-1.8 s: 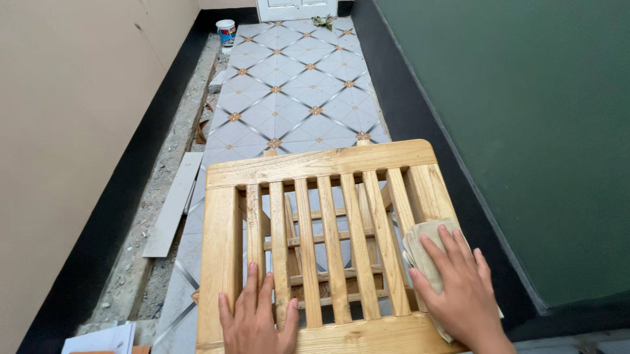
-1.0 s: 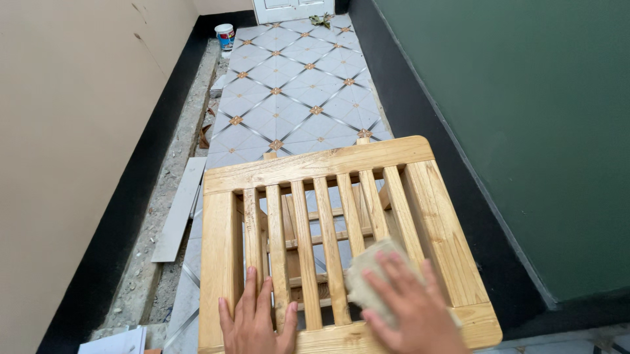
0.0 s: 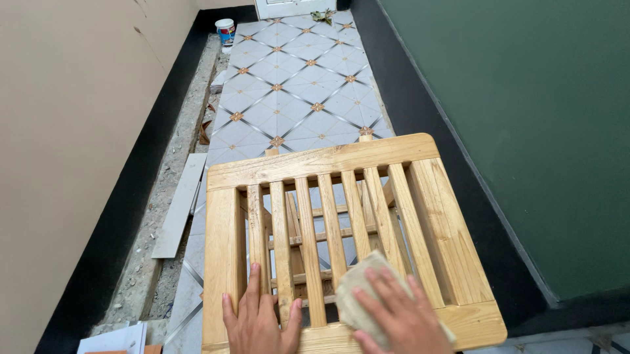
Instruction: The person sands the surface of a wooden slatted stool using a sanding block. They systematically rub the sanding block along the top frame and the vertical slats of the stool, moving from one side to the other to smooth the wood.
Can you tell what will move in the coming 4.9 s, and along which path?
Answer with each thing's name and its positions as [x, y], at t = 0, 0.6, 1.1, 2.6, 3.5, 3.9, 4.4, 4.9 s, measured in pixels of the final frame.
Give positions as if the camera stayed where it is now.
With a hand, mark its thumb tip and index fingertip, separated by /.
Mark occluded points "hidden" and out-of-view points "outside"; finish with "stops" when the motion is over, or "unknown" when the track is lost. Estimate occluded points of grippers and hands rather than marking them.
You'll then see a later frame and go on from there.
folded beige sanding cloth: [379, 297] [358, 290] [443, 264] [429, 183] [432, 200] [449, 300] [395, 228] [373, 147]
right hand: [356, 335]/[360, 287] [339, 319]/[344, 277] [415, 273]/[432, 240] [400, 188]/[413, 155] [407, 212]/[414, 178] [422, 326]/[429, 281] [370, 244]/[375, 203] [345, 151]/[357, 123]

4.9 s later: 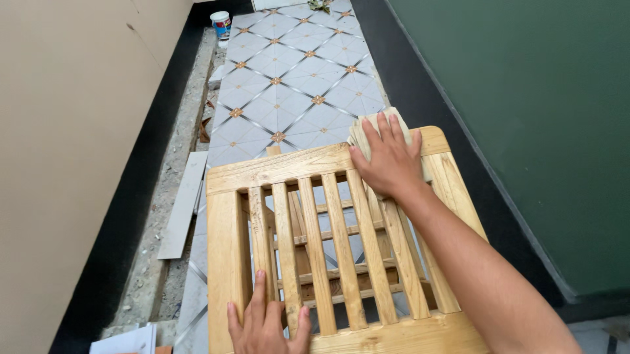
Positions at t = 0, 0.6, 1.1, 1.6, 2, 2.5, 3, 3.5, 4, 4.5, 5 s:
folded beige sanding cloth: [384, 146] [382, 312] [404, 231] [330, 160] [331, 248] [327, 318] [291, 175] [259, 231] [253, 309] [237, 293] [226, 191]
left hand: [302, 311]/[282, 305] [299, 308]/[280, 304] [300, 310]/[282, 303] [297, 313]/[279, 306] [291, 307]/[279, 298] [270, 311]/[259, 288] [279, 313]/[261, 288] [247, 324]/[232, 301] [270, 309]/[244, 285] [281, 288]/[251, 249] [256, 174]/[230, 145]
right hand: [354, 151]/[367, 119] [358, 350]/[356, 298] [376, 247]/[381, 204] [302, 168]/[309, 137] [309, 275]/[308, 229] [308, 353]/[295, 310] [263, 188]/[270, 153] [236, 261]/[232, 219] [260, 330]/[256, 310] [394, 283]/[391, 248] [398, 289]/[387, 255]

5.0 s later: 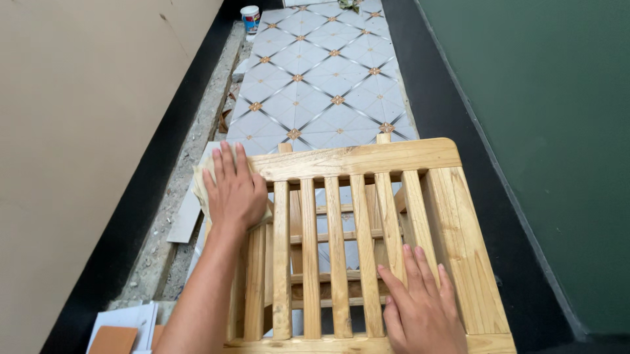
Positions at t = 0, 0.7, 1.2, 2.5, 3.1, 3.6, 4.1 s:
folded beige sanding cloth: [226, 189] [214, 326] [272, 293] [309, 318] [347, 241] [349, 324] [359, 317]
left hand: [257, 174]/[233, 143] [250, 335]/[229, 294] [314, 296]/[297, 256] [359, 335]/[339, 293] [396, 240]/[378, 199] [386, 330]/[384, 311] [416, 344]/[390, 293]
right hand: [392, 301]/[383, 265] [397, 297]/[389, 269] [396, 299]/[388, 269] [411, 298]/[409, 263] [421, 296]/[424, 262] [449, 291]/[453, 260] [447, 290]/[454, 261]

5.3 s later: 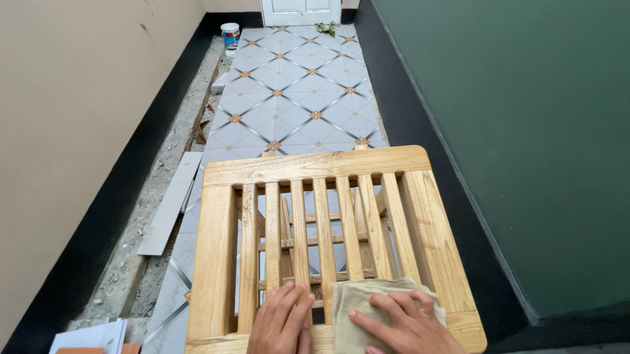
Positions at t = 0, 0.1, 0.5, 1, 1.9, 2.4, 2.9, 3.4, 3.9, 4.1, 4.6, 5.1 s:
folded beige sanding cloth: [382, 315] [385, 318] [385, 266] [399, 189] [416, 198] [402, 177] [430, 323] [415, 185] [354, 208] [365, 298] [334, 266] [332, 158]
left hand: [304, 316]/[307, 296] [319, 318]/[305, 281] [323, 320]/[315, 285] [336, 336]/[315, 285] [332, 329]/[316, 287] [331, 327]/[318, 289] [329, 327]/[318, 289] [332, 330]/[323, 296] [321, 323]/[304, 286] [319, 319]/[302, 285] [295, 308]/[276, 284] [298, 308]/[286, 287]
right hand: [368, 349]/[358, 315] [365, 337]/[352, 311] [362, 289]/[355, 247] [371, 191]/[376, 163] [392, 199]/[396, 173] [375, 179]/[379, 155] [397, 346]/[391, 308] [389, 182]/[397, 157] [327, 219]/[327, 188] [341, 328]/[335, 283] [314, 292]/[302, 253] [303, 151]/[311, 130]

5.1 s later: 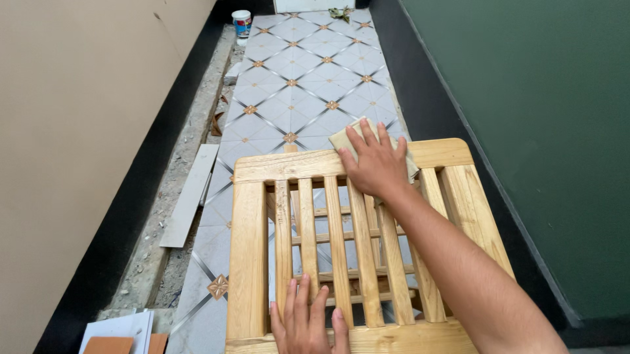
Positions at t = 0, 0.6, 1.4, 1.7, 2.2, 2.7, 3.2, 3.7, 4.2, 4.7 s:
folded beige sanding cloth: [370, 157] [411, 337] [439, 161] [335, 169] [288, 271] [297, 325] [287, 305] [281, 320] [283, 178] [263, 267]
left hand: [334, 313]/[321, 290] [328, 314]/[320, 284] [344, 322]/[344, 290] [335, 319]/[325, 293] outside/[293, 337] [308, 339]/[287, 304] [310, 326]/[286, 286] [295, 320]/[293, 304] [314, 180]/[295, 148] [289, 280]/[272, 240]
right hand: [341, 149]/[347, 127] outside/[365, 337] [413, 153]/[418, 131] [305, 173]/[306, 144] [273, 295]/[255, 258] [418, 279]/[413, 248] [442, 281]/[437, 253] [439, 277]/[436, 248] [445, 282]/[437, 250] [442, 283]/[435, 251]

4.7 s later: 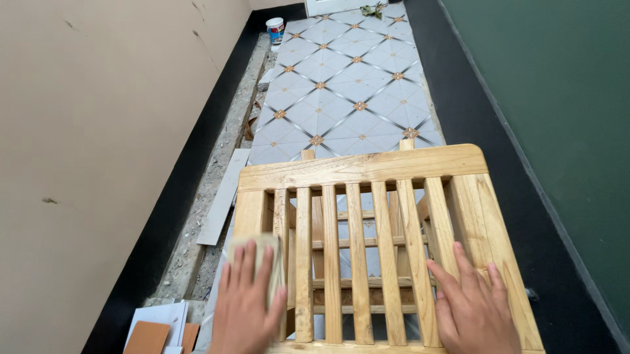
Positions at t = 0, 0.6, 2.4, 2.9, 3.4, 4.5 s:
folded beige sanding cloth: [254, 275] [283, 259] [279, 314] [414, 327] [420, 309] [424, 329]
left hand: [280, 288]/[263, 249] [317, 269]/[297, 230] [304, 315]/[293, 300] [434, 339]/[432, 326] unknown
right hand: [442, 297]/[435, 262] [446, 298]/[437, 262] [445, 295]/[437, 264] [470, 285]/[457, 264] [426, 317]/[424, 282] outside/[411, 311]

